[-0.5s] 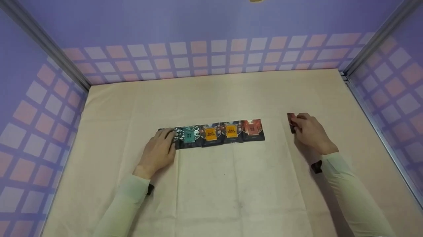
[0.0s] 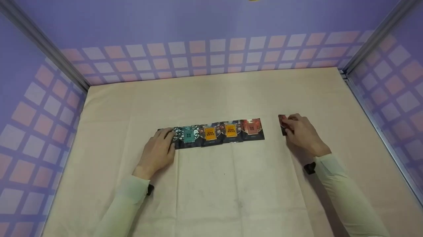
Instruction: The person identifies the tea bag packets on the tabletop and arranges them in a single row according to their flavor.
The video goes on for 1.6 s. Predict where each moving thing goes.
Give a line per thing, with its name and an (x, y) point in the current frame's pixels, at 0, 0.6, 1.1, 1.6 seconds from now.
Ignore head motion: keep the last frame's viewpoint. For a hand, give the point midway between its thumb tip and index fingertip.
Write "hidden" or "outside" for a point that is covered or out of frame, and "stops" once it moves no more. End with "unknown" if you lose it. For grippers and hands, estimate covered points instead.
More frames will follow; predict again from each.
red tea bag packet: (290, 124) (281, 126) (276, 128) (274, 128)
right hand: (283, 122) (273, 124) (269, 125) (266, 125)

